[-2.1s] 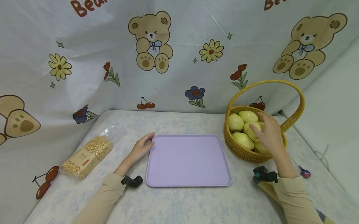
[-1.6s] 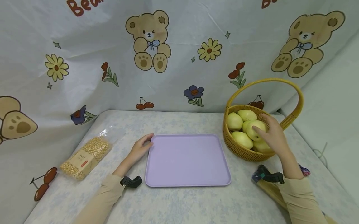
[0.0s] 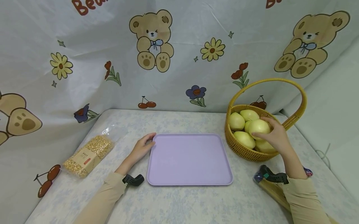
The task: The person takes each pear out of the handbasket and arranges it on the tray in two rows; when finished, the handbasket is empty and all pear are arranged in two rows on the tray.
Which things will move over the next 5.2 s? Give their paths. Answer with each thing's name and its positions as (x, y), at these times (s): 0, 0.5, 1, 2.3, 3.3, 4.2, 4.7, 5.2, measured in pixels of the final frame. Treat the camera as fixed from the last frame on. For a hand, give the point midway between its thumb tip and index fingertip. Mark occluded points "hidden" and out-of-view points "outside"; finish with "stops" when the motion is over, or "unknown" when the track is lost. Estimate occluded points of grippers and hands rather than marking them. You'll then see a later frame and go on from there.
yellow-green pear: (259, 129) (258, 127) (250, 126) (180, 138) (171, 140) stops
right hand: (260, 125) (259, 123) (251, 122) (178, 137) (170, 138) stops

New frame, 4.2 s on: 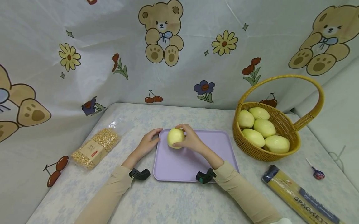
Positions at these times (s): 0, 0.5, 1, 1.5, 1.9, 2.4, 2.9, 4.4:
right hand: (176, 137) (176, 136) (176, 135) (183, 130) (191, 127) (194, 125) (195, 124) (202, 120)

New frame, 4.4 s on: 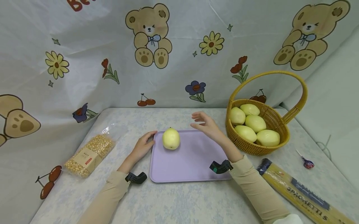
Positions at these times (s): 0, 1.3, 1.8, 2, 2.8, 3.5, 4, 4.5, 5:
yellow-green pear: (245, 134) (245, 134) (245, 134) (245, 134) (245, 134) (245, 133) (246, 129) (248, 125) (241, 121)
right hand: (194, 120) (238, 118) (248, 119) (248, 121) (245, 127) (245, 127) (248, 123) (251, 117) (245, 113)

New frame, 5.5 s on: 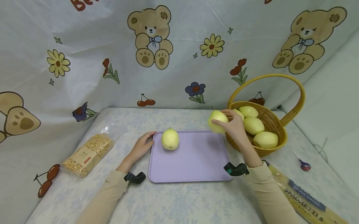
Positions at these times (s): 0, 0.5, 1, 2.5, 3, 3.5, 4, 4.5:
yellow-green pear: (218, 122) (203, 130) (196, 138) stops
right hand: (220, 116) (205, 124) (197, 131) (196, 131) (195, 131) (199, 128) (225, 119) (253, 119)

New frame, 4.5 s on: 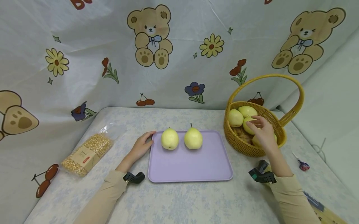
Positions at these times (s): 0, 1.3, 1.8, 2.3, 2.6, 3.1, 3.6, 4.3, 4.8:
yellow-green pear: (263, 141) (263, 141) (263, 139) (263, 139) (264, 139) (266, 132) (265, 129) (251, 125) (233, 124)
right hand: (252, 119) (265, 129) (264, 133) (263, 132) (265, 130) (267, 122) (267, 119) (253, 116) (234, 117)

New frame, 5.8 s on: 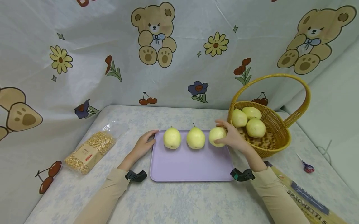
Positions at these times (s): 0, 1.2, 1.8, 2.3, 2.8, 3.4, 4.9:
right hand: (217, 131) (216, 136) (216, 135) (220, 124) (239, 110) (260, 109) (258, 120)

